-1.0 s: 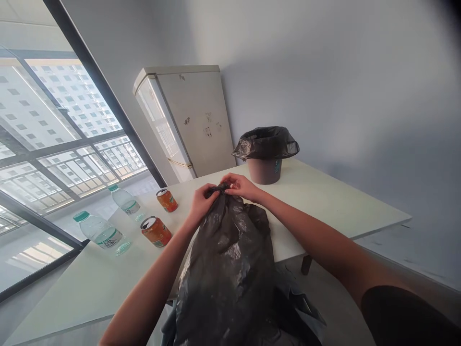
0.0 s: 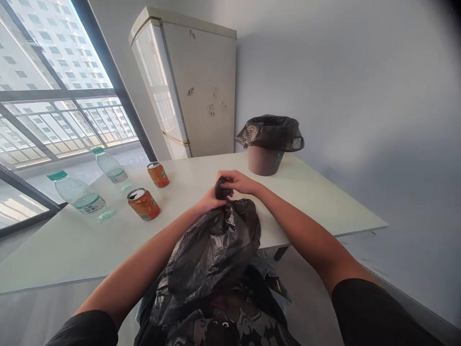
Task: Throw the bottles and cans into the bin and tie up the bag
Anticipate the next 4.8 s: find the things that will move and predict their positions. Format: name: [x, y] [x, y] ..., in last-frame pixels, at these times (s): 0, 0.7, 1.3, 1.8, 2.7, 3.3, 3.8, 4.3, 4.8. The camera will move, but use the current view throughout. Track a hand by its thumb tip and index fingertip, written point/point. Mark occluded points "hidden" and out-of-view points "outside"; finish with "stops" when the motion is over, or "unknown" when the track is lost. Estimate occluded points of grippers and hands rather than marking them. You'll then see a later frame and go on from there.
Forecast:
black plastic bag: [218, 245] [219, 246] [222, 223] [238, 192] [229, 190] [227, 192] [230, 189] [224, 185] [216, 175]
left hand: [231, 203]/[231, 191] [239, 200]/[226, 211] unknown
right hand: [219, 187]/[221, 188] [220, 172]/[226, 182] [219, 185]/[214, 192] [242, 147]/[241, 161] [234, 177]/[230, 176] [228, 174]/[225, 174] [228, 162]/[223, 164] [224, 174]/[224, 170] [212, 183]/[214, 189]

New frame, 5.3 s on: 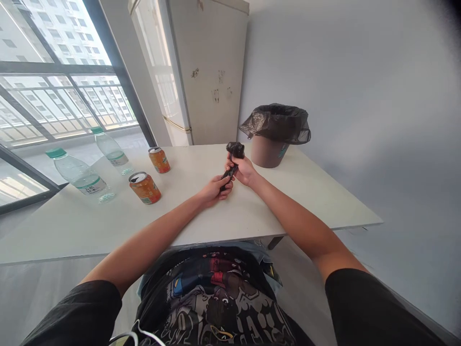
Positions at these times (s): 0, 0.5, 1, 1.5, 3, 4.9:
black plastic bag: [232, 167] [222, 177] [227, 174] [226, 173] [257, 181] [270, 179]
left hand: [233, 177]/[232, 180] [220, 164]/[231, 180] [228, 184]/[230, 180] [226, 170]/[228, 177] [221, 175]/[220, 180] [222, 177]/[219, 188]
right hand: [228, 156]/[228, 158] [229, 170]/[225, 172] [235, 175]/[230, 165] [225, 168]/[224, 169] [256, 178]/[260, 175] [293, 137]/[286, 144]

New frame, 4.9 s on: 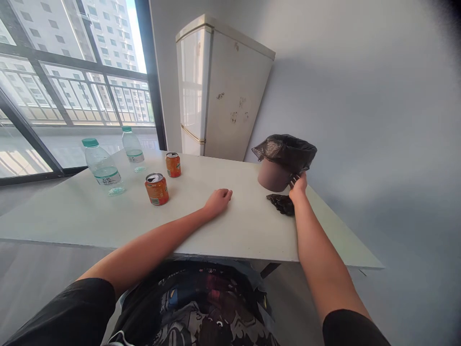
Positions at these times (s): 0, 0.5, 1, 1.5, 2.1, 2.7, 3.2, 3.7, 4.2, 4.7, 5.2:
small mauve waste bin: [278, 169] [268, 170] [255, 172] [238, 175] [221, 173] [215, 175] stops
black bin liner: [285, 154] [275, 156] [260, 160] [241, 165] [222, 163] [216, 164] stops
clear bottle with green cap: [103, 168] [103, 168] [103, 168] [103, 168] [103, 168] [111, 163] [99, 110] [213, 144] [213, 144] hidden hidden
left hand: [231, 192]/[226, 201] [230, 192]/[226, 201] [234, 192]/[229, 201] [236, 195]/[227, 202] [243, 219]/[239, 224] [125, 151]/[111, 148] [100, 96]/[85, 94] [221, 110]/[214, 105] [133, 103]/[116, 91] [138, 138]/[129, 128] [142, 152]/[120, 138]
right hand: [302, 166]/[294, 171] [291, 168]/[288, 171] unknown

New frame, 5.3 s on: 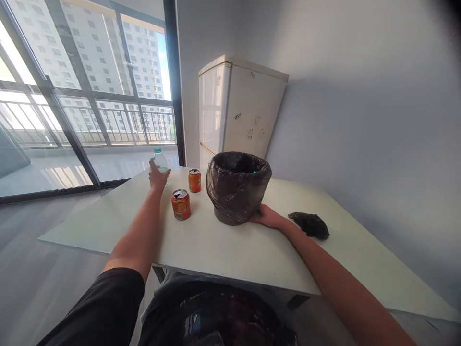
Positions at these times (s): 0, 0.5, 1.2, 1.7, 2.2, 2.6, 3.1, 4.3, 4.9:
clear bottle with green cap: [161, 166] [161, 167] [150, 126] [214, 133] [222, 153] [228, 154] [237, 147] [244, 166] [244, 166]
orange soda can: [181, 205] [181, 205] [181, 205] [181, 205] [181, 205] [181, 205] [181, 205] [186, 193] [228, 155]
left hand: [169, 171]/[153, 159] [172, 184]/[159, 175] [177, 148]/[161, 138] [226, 148]/[222, 131] [215, 139]/[208, 122] [219, 143]/[218, 133] [227, 135]/[230, 124] [188, 194]/[188, 183] [229, 157]/[227, 143]

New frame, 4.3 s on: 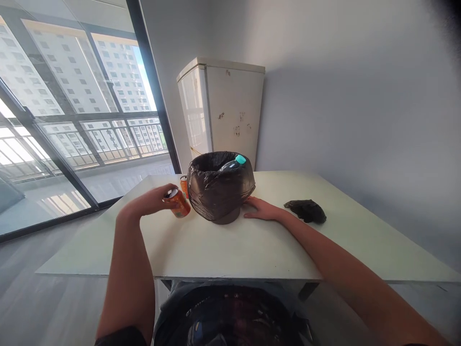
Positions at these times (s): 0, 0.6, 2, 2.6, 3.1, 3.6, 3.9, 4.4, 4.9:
black bin liner: [220, 182] [220, 182] [220, 182] [220, 182] [220, 182] [213, 182] [209, 178] [212, 180] [210, 170]
orange soda can: [177, 202] [209, 158] hidden hidden hidden hidden hidden hidden hidden
orange soda can: [184, 185] [184, 185] [180, 163] [214, 162] [211, 164] stops
left hand: [180, 203]/[179, 192] [212, 160]/[209, 146] [178, 149]/[179, 151] [221, 150]/[219, 155] [188, 148]/[187, 157] [186, 156]/[188, 161] [177, 134]/[176, 141] [182, 146]/[179, 151] [174, 146]/[170, 149]
right hand: [244, 217]/[238, 204] [245, 217]/[238, 204] [245, 217]/[238, 204] [245, 217]/[238, 204] [246, 201]/[242, 200] [252, 180]/[250, 186] [265, 140]/[272, 150] [249, 163]/[251, 173] [259, 159]/[257, 153]

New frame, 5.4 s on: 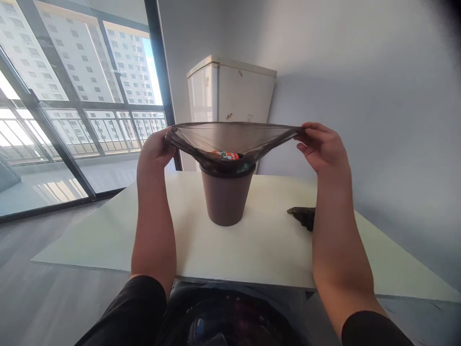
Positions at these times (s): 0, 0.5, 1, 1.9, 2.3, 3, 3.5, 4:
black bin liner: [229, 152] [230, 153] [229, 149] [228, 159] [229, 160] [228, 158] [226, 164] [233, 179]
left hand: [176, 130]/[174, 131] [174, 135]/[172, 131] [166, 123]/[164, 130] [174, 124]/[172, 129] [170, 148]/[171, 158] [203, 158]/[212, 152] [200, 125]/[197, 141] [218, 128]/[214, 146]
right hand: [303, 131]/[303, 128] [295, 137]/[300, 125] [306, 130]/[310, 130] [297, 129]/[298, 127] [331, 118]/[306, 119] [258, 168]/[244, 154] [262, 144]/[252, 154] [285, 130]/[278, 156]

